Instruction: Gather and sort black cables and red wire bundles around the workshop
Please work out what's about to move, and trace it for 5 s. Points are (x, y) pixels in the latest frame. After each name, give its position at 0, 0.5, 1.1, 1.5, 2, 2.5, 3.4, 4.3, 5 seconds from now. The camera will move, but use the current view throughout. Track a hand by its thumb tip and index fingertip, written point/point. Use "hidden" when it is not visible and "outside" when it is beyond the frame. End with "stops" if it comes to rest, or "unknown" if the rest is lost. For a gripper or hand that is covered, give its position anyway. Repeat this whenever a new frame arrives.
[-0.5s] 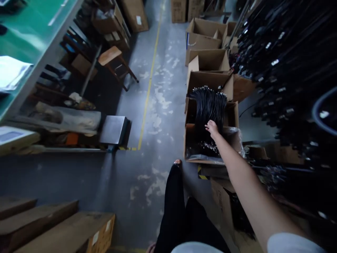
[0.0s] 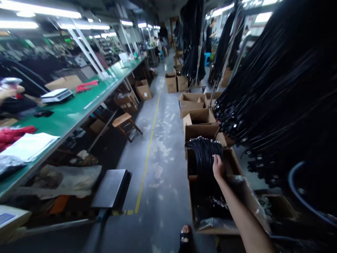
right hand: (216, 154)/(213, 155) outside unknown

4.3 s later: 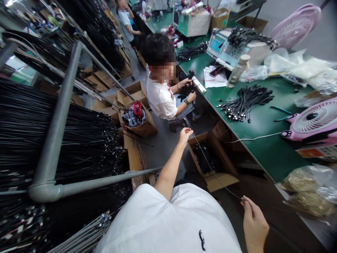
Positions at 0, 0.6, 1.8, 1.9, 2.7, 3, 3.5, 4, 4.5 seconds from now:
thin black cable with connectors: (213, 172) (212, 175) (205, 187) (205, 193) outside outside hidden outside hidden
left hand: (193, 131)/(190, 130) (194, 132)/(191, 131) (195, 151)/(194, 153) (195, 164)/(194, 165) unknown
right hand: (247, 203)/(244, 197) (245, 204)/(242, 198) (229, 198)/(225, 190) (227, 201)/(222, 193) outside outside outside outside outside

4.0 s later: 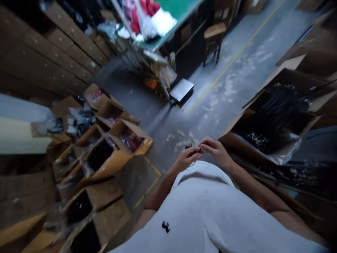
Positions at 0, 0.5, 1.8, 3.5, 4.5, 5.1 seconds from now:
thin black cable with connectors: (194, 149) hidden outside outside outside outside
left hand: (201, 154)/(202, 156) (240, 66)/(232, 80) outside outside outside outside
right hand: (200, 147)/(199, 150) (240, 65)/(236, 76) outside outside outside outside

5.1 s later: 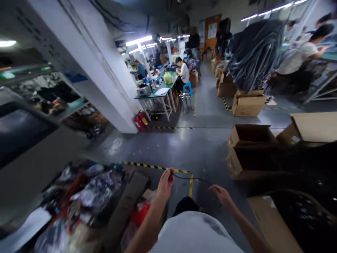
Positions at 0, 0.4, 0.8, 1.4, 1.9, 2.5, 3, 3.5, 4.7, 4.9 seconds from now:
thin black cable with connectors: (194, 179) (192, 133) (212, 105) (199, 83) (200, 73) (196, 69) (208, 63) (215, 58) (233, 47) (233, 46)
left hand: (168, 171)/(169, 171) (180, 125)/(180, 126) (211, 90)/(211, 94) (194, 78)/(194, 80) (196, 67)/(195, 68) (190, 65)/(190, 67) (208, 55)/(208, 57) (214, 54)/(214, 56) (233, 45)/(233, 47) (234, 44)/(234, 46)

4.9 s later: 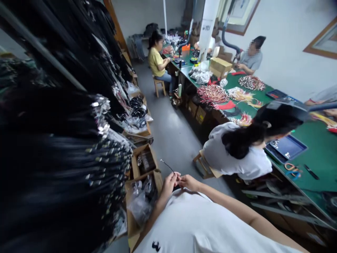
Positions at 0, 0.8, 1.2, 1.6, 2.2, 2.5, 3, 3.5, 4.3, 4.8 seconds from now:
thin black cable with connectors: (176, 175) (152, 99) (152, 78) (146, 71) (133, 59) (131, 52) (132, 46) (142, 42) (155, 37) (160, 38)
left hand: (178, 172)/(180, 175) (145, 87)/(146, 91) (144, 64)/(145, 68) (142, 57)/(144, 61) (131, 50)/(132, 54) (129, 43)/(131, 47) (132, 40)/(132, 44) (142, 39)/(143, 43) (151, 39)/(151, 42) (153, 40)/(153, 43)
right hand: (175, 182)/(179, 187) (164, 106)/(164, 108) (160, 86)/(160, 88) (151, 79)/(151, 81) (137, 64)/(137, 66) (133, 58)/(133, 60) (132, 48)/(132, 49) (140, 44)/(140, 45) (153, 35)/(152, 36) (158, 35)/(158, 36)

